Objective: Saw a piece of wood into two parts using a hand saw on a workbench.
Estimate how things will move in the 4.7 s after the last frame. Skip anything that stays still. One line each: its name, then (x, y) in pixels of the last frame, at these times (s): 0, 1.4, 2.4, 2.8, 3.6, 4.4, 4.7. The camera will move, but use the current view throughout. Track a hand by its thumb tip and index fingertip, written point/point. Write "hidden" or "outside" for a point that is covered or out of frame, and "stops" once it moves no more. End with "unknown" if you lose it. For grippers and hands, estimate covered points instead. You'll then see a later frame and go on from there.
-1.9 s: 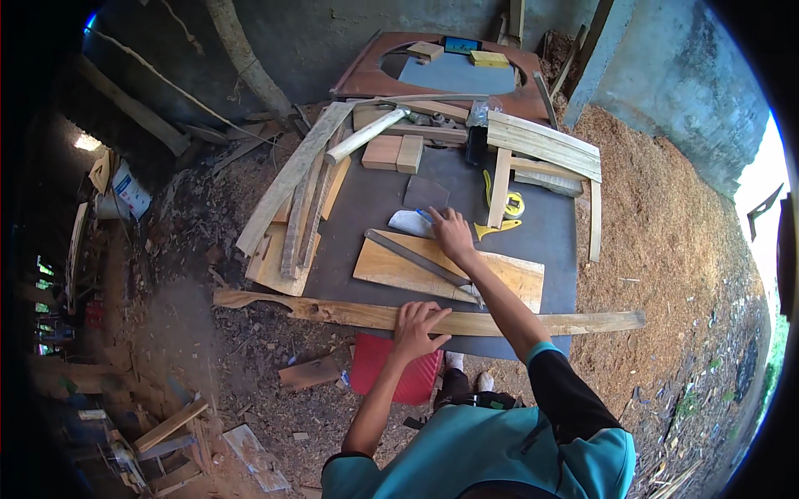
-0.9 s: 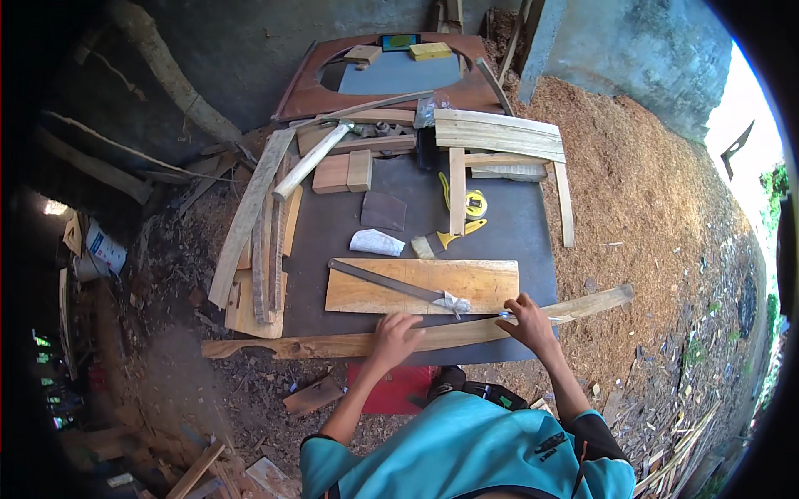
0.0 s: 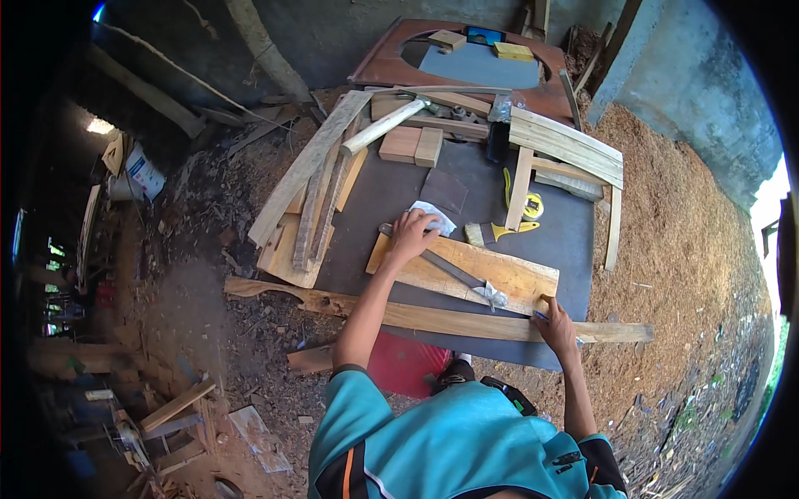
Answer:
blue and white pen: (538, 314) (536, 313) (534, 312) (532, 309) (519, 388) (541, 371) (598, 376)
thin wooden strip with saw marks: (330, 202) (330, 202) (340, 181) (343, 206) (555, 342) stops
left hand: (434, 234)/(433, 219) (307, 241)/(299, 235) (328, 227)/(321, 212) (332, 263)/(323, 256) (519, 400)/(514, 391) (556, 312)/(542, 287) (555, 310)/(548, 285)
right hand: (533, 320)/(544, 297) (534, 318)/(544, 298) (529, 317)/(541, 298) (527, 315)/(539, 297) (519, 396)/(523, 384) (540, 377)/(541, 372) (594, 361)/(585, 356)

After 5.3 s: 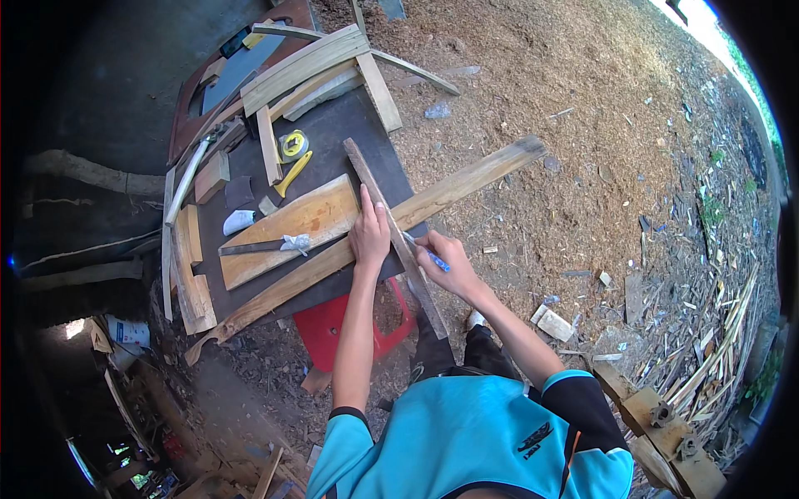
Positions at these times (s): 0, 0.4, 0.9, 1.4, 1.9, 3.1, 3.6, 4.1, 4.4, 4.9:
hand saw with cloth-wrapped handle: (263, 247) (263, 247) (263, 247) (263, 247) (263, 247) (263, 247) (263, 247) (263, 247) (274, 248) (361, 226)
blue and white pen: (431, 256) (428, 259) (425, 247) (437, 226) (432, 231) (455, 266) (482, 259) (287, 305) (238, 280) (222, 287)
thin wooden strip with saw marks: (397, 237) (397, 237) (398, 235) (396, 236) (398, 235) (397, 232) (373, 255) (275, 309) (220, 256) (217, 244)
left hand: (380, 204)/(362, 184) (380, 204)/(363, 186) (381, 205)/(363, 185) (383, 206)/(363, 185) (383, 206)/(364, 185) (383, 202)/(363, 181) (380, 239)/(369, 214) (271, 284)/(268, 277) (229, 260)/(222, 249) (221, 257)/(212, 245)
right hand: (421, 251)/(424, 248) (418, 253)/(422, 249) (413, 238)/(419, 238) (419, 219)/(424, 224) (414, 225)/(422, 230) (438, 260)/(446, 259) (467, 254)/(466, 254) (296, 308)/(279, 296) (312, 247)/(305, 234) (393, 276)/(404, 269)

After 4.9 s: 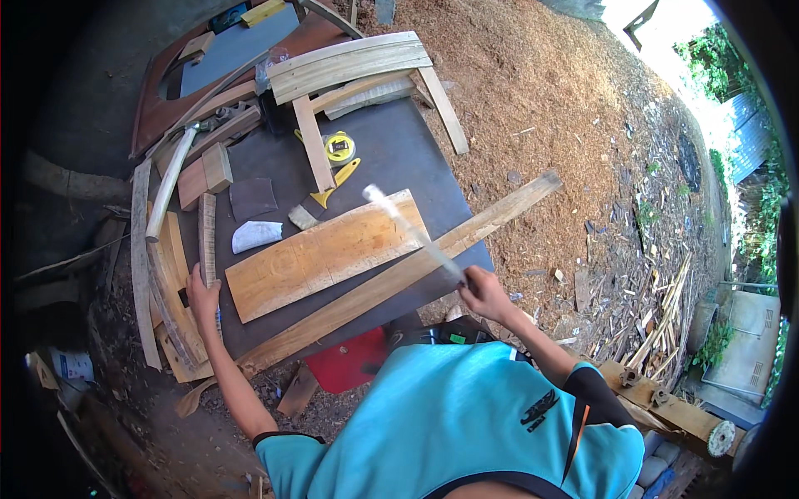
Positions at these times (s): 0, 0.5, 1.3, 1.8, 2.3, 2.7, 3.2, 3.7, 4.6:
long narrow wooden plank: (387, 284) (379, 272) (406, 258) (408, 260) (412, 267) stops
hand saw with cloth-wrapped handle: (428, 245) (523, 235) (517, 252) (509, 244) (501, 235) (500, 234) (496, 229) (504, 246) (506, 248)
thin wooden strip with saw marks: (207, 264) (220, 291) stops
left hand: (213, 281)/(198, 265) (448, 258)/(435, 235) (479, 246)/(475, 225) (476, 233)/(474, 223) (480, 234)/(478, 226) (483, 236)/(481, 228) (483, 235)/(481, 227) (481, 236)/(480, 228) (478, 231)/(471, 230)
right hand: (458, 290)/(464, 283) (523, 277)/(524, 253) (521, 288)/(520, 258) (515, 278)/(510, 248) (512, 274)/(506, 243) (513, 276)/(506, 243) (509, 268)/(501, 237) (516, 287)/(509, 253) (517, 281)/(509, 252)

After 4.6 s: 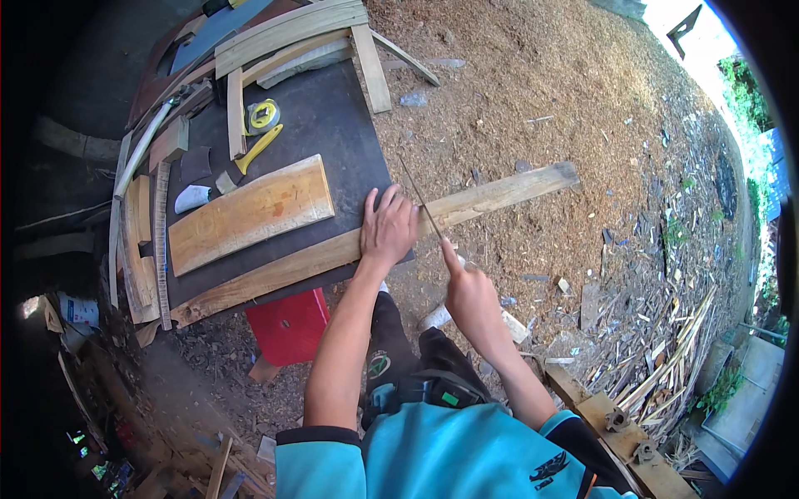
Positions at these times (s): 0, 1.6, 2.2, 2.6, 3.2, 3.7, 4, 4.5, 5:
long narrow wooden plank: (357, 245) (354, 240) (349, 245) (368, 230) (361, 231) (348, 244) stops
hand saw with cloth-wrapped handle: (434, 227) (424, 193) (436, 224) (436, 187) (431, 184) (431, 212) (430, 210) (429, 219) (458, 254)
left hand: (413, 205)/(408, 203) (420, 205)/(416, 204) (413, 209)/(409, 205) (432, 199)/(425, 199) (418, 201)/(412, 202) (420, 204)/(414, 204) (415, 201)/(410, 203) (415, 201)/(411, 202) (426, 223)/(410, 201)
right hand: (453, 275)/(447, 235) (461, 280)/(452, 239) (444, 251)/(437, 226) (484, 310)/(479, 279) (446, 253)/(439, 212) (450, 263)/(444, 223) (445, 257)/(437, 216) (446, 260)/(441, 219) (484, 307)/(488, 300)

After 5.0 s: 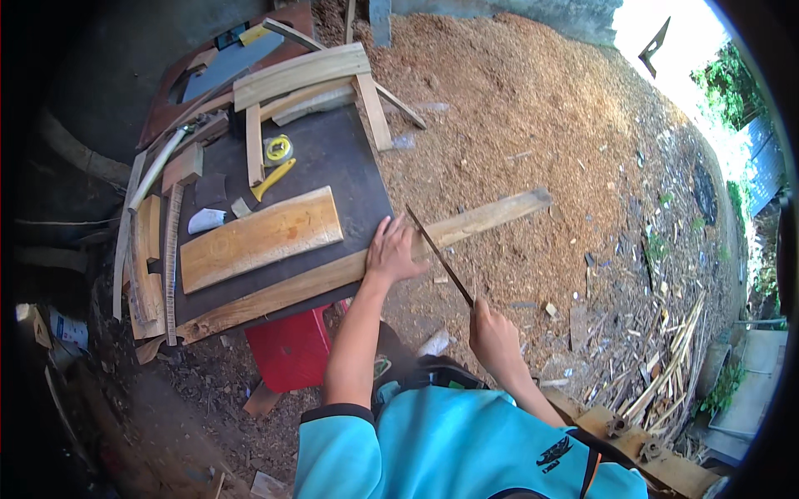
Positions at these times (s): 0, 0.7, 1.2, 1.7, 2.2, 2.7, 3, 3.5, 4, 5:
long narrow wooden plank: (352, 268) (356, 276) (361, 268) (357, 265) (360, 266) (359, 265) (364, 265) (359, 268) (359, 268) (367, 262)
hand saw with cloth-wrapped handle: (453, 276) (435, 273) (463, 284) (447, 255) (427, 223) (421, 219) (432, 245) (437, 267) (422, 235) (425, 217)
right hand: (479, 320)/(481, 313) (446, 296)/(448, 287) (489, 323)/(499, 327) (462, 306)/(463, 286) (445, 266)/(444, 240) (435, 256)/(433, 228) (440, 290)/(439, 251) (447, 304)/(444, 265) (442, 284)/(439, 246) (448, 273)/(442, 236)

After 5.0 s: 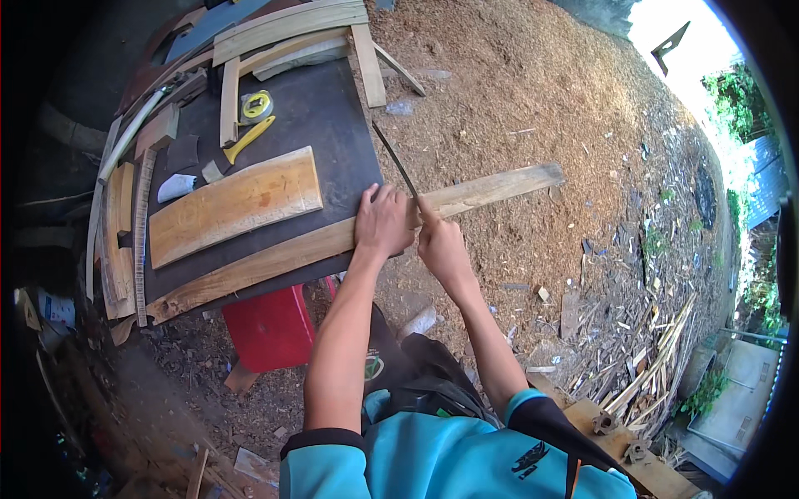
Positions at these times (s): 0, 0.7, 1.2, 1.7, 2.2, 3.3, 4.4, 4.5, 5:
long narrow wooden plank: (342, 236) (331, 244) (337, 240) (334, 252) (334, 253) (338, 253) (327, 255) (331, 256) (333, 250)
hand saw with cloth-wrapped handle: (409, 186) (417, 245) (422, 230) (421, 245) (421, 252) (419, 240) (423, 249) (429, 254) (424, 239)
left hand: (404, 226)/(399, 201) (395, 225)/(389, 206) (398, 232)/(392, 206) (399, 232)/(391, 211) (398, 230)/(389, 212) (402, 234)/(398, 213) (395, 237)/(392, 215) (392, 240)/(388, 218) (401, 230)/(397, 209)
right hand: (434, 251)/(428, 208) (427, 274)/(422, 232) (438, 291)/(444, 282) (436, 278)/(441, 279) (430, 268)/(435, 264) (435, 273)/(436, 275) (440, 277)/(445, 276) (440, 279)/(445, 279) (437, 259)/(440, 256)

